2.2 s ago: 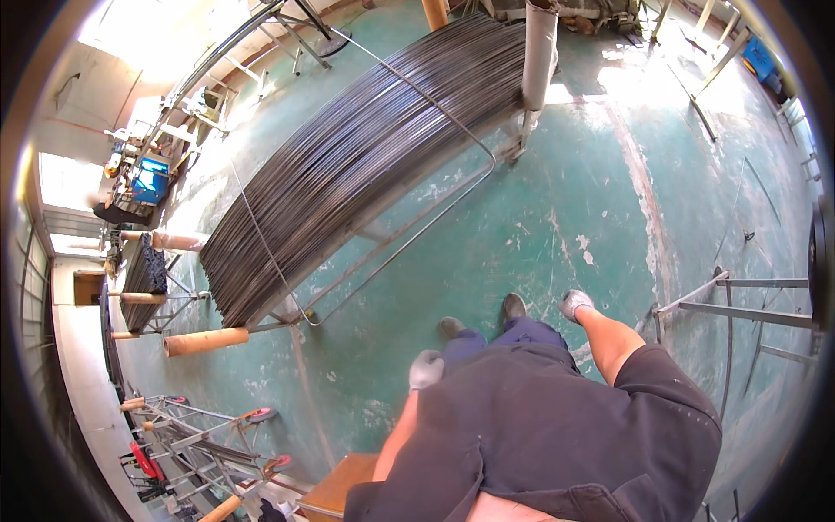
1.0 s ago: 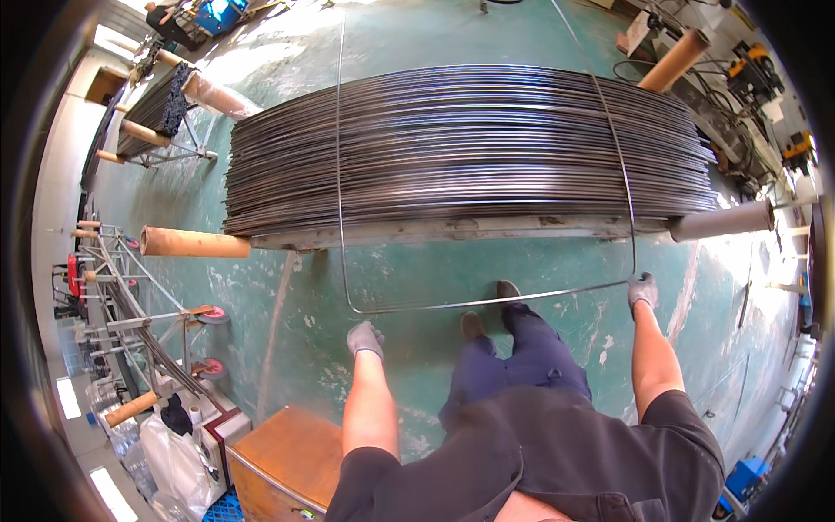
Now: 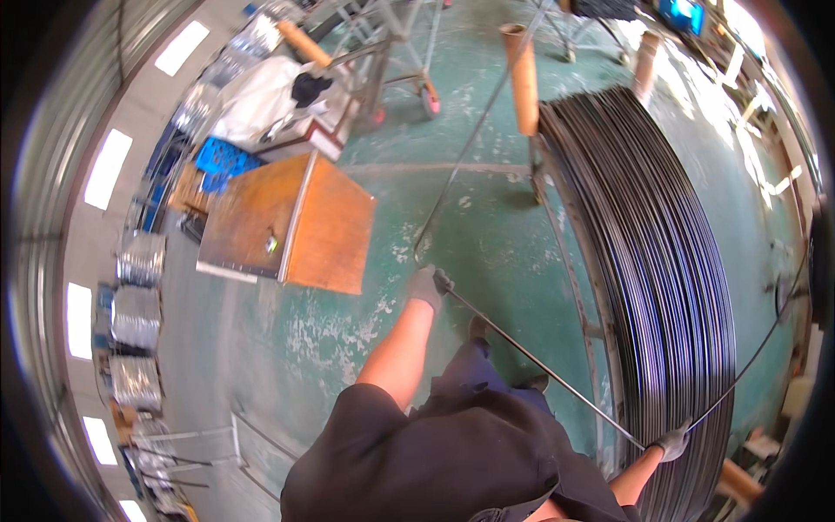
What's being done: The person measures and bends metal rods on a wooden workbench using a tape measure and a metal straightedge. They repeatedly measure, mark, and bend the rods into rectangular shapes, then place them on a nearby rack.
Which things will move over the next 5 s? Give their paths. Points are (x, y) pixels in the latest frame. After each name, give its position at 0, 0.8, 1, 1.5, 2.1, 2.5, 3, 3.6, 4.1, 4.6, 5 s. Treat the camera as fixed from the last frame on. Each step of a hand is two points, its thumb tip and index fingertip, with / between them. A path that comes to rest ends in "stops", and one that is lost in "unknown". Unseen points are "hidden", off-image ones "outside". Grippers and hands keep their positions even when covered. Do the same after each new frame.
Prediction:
U-shaped bent metal rod: (548, 371) (393, 241) (377, 207) (337, 193) (320, 187) (331, 185) (335, 184) (336, 187) (336, 192) (331, 179) (327, 178)
left hand: (432, 265)/(435, 268) (314, 338)/(315, 338) (326, 323)/(325, 326) (301, 306)/(302, 308) (293, 278)/(295, 285) (293, 228)/(292, 232) (298, 229)/(299, 233) (298, 231)/(299, 234) (300, 228)/(296, 235) (306, 234)/(297, 236) (305, 236)/(297, 236)
right hand: (690, 416)/(681, 431) (448, 85)/(462, 89) (396, 74)/(410, 73) (341, 91)/(352, 89) (318, 108)/(326, 105) (320, 109)/(330, 108) (326, 111)/(335, 110) (336, 112)/(343, 112) (348, 116)/(353, 118) (348, 117)/(350, 119) (342, 120)/(344, 122)

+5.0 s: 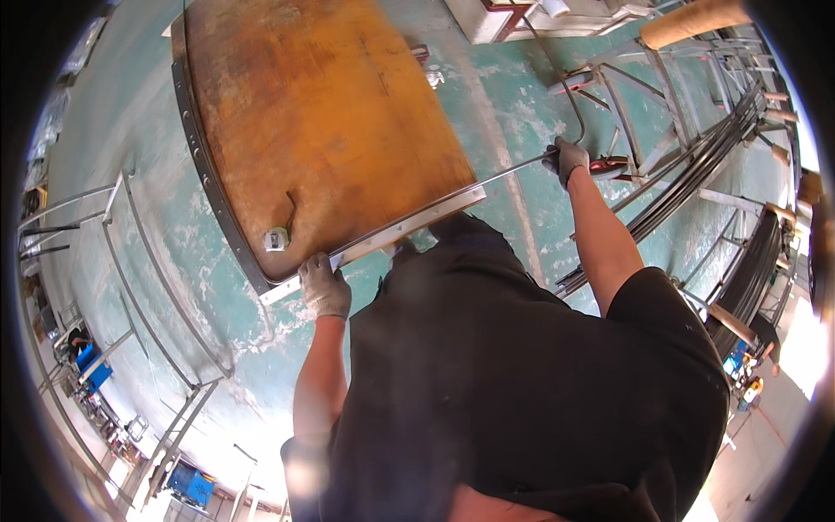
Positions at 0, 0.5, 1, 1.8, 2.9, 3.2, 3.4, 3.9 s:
U-shaped bent metal rod: (441, 201) (431, 203) (409, 214) stops
silver and green tape measure: (277, 239) (277, 239) (277, 239) (271, 242) (343, 247) (340, 253) (339, 255) (325, 296)
left hand: (335, 273)/(325, 257) (331, 271)/(328, 258) (334, 272)/(330, 255) (279, 226)/(274, 232) (350, 245)/(332, 223) (341, 250)/(332, 230) (338, 249)/(338, 232) (337, 296)/(328, 281)
right hand: (557, 137)/(552, 142) (540, 141)/(535, 148) (411, 214)/(411, 207) (367, 255)/(360, 242) (350, 243)/(344, 232) (350, 249)/(341, 235) (349, 251)/(341, 237) (353, 242)/(351, 237)

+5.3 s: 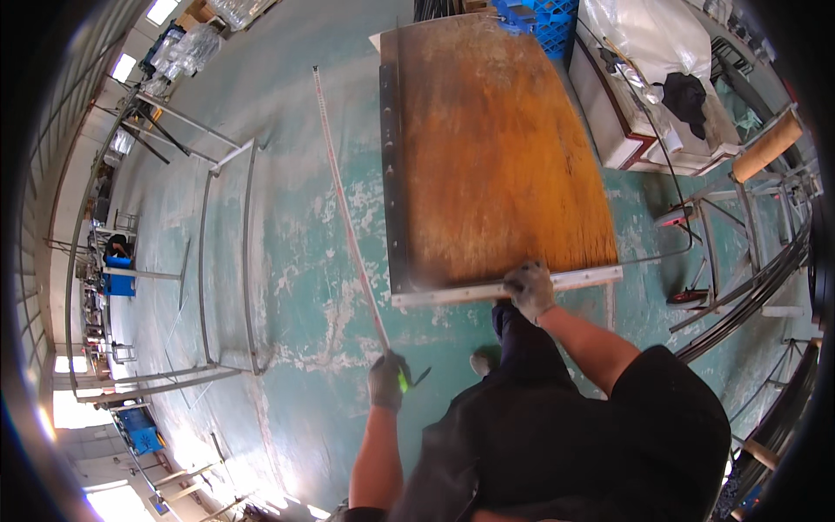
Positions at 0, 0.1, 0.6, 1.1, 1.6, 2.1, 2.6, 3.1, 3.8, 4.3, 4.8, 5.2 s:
U-shaped bent metal rod: (558, 273) (559, 273) (563, 277) (560, 282) (563, 284) (561, 281) (561, 282) (563, 284) (555, 275) (544, 275) stops
silver and green tape measure: (399, 377) (402, 327) (408, 169) (403, 144) (402, 140) (401, 144) (402, 144) (402, 149) (423, 313) (424, 360) (433, 369) (433, 369)
left hand: (387, 348)/(402, 361) (391, 298)/(405, 315) (404, 150)/(409, 163) (406, 134)/(406, 137) (405, 132)/(406, 136) (405, 135)/(406, 137) (403, 133)/(405, 139) (403, 138)/(406, 143) (422, 300)/(432, 315) (425, 339)/(437, 354) (434, 347)/(447, 363) (435, 347)/(448, 363)
right hand: (507, 290)/(510, 282) (505, 297)/(508, 286) (504, 298)/(507, 290) (508, 304)/(511, 294) (509, 307)/(511, 296) (509, 307)/(511, 294) (509, 307)/(511, 295) (510, 309)/(513, 296) (507, 301)/(509, 284) (514, 298)/(515, 279) stops

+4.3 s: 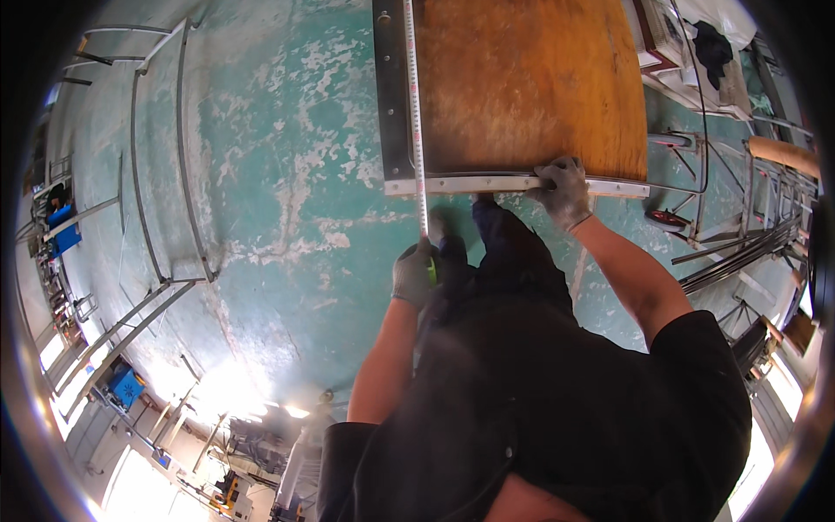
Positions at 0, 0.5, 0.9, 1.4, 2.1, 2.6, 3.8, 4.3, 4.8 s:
U-shaped bent metal rod: (574, 176) (572, 177) (570, 176) (579, 178) (599, 182) (598, 184) (675, 168) hidden (187, 215)
silver and green tape measure: (429, 269) (442, 280) (443, 279) (452, 276) (536, 64) (590, 80) stops
left hand: (423, 237)/(437, 254) (435, 247)/(450, 265) (436, 247)/(451, 266) (439, 245)/(450, 261) (493, 47)/(485, 66) (505, 167)/(498, 152) (506, 165)/(494, 155) unknown
right hand: (534, 194)/(539, 173) (533, 195)/(538, 174) (533, 194)/(538, 173) (529, 196)/(535, 176) (522, 196)/(529, 188) (524, 196)/(528, 184) unknown

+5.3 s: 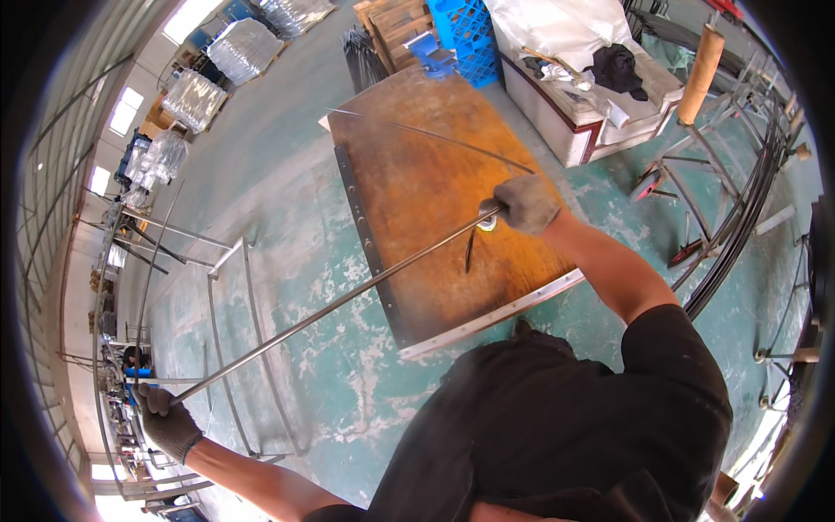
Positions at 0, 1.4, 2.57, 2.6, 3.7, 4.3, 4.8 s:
U-shaped bent metal rod: (346, 298) (538, 289) (556, 288) (556, 288) (560, 277) (547, 280) (543, 284)
silver and green tape measure: (487, 222) (487, 222) (487, 222) (487, 222) (483, 211) (474, 300) (476, 315)
left hand: (137, 393)/(140, 387) (387, 336)/(389, 335) (468, 326)/(465, 329) (467, 327)/(465, 330) (501, 222)/(484, 215) (483, 314)/(472, 297) (489, 325)/(485, 304)
right hand: (493, 203)/(503, 201) (656, 184)/(660, 199) (659, 207)/(667, 205) (658, 209)/(667, 207) (488, 311)/(491, 310) (482, 306)/(482, 301) (490, 314)/(488, 306)

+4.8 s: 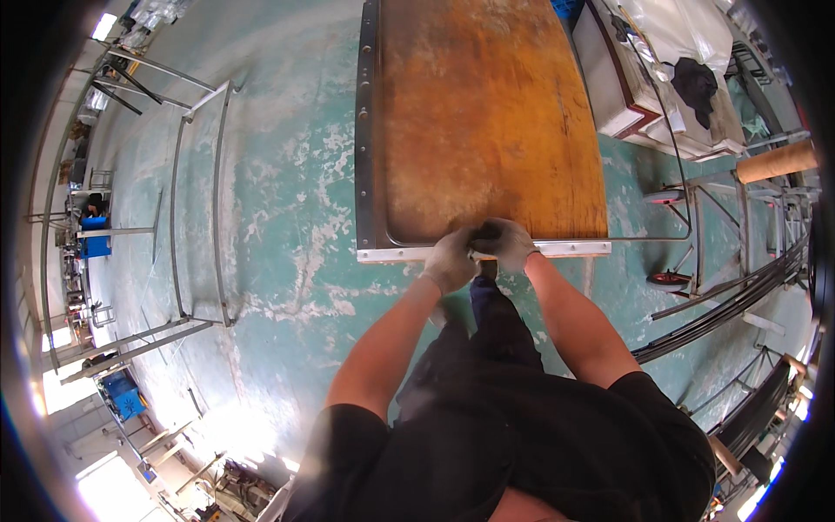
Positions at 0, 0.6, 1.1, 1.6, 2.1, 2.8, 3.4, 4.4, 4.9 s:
silver and green tape measure: (470, 248) (477, 239) (471, 242) (475, 243) (478, 246) (476, 246) (473, 253) (290, 466) (326, 417)
left hand: (471, 257)/(475, 232) (483, 248)/(477, 221) (479, 259)/(476, 233) (481, 254)/(473, 236) (485, 254)/(477, 240) (479, 252)/(475, 242) (477, 264)/(472, 244) (296, 458)/(297, 457) (334, 404)/(337, 411)
right hand: (477, 246)/(477, 235) (482, 246)/(477, 234) (479, 253)/(477, 244) (479, 255)/(478, 247) (481, 256)/(480, 249) (478, 256)/(480, 248) (478, 253)/(482, 247) (492, 232)/(492, 236) (480, 247)/(478, 239)

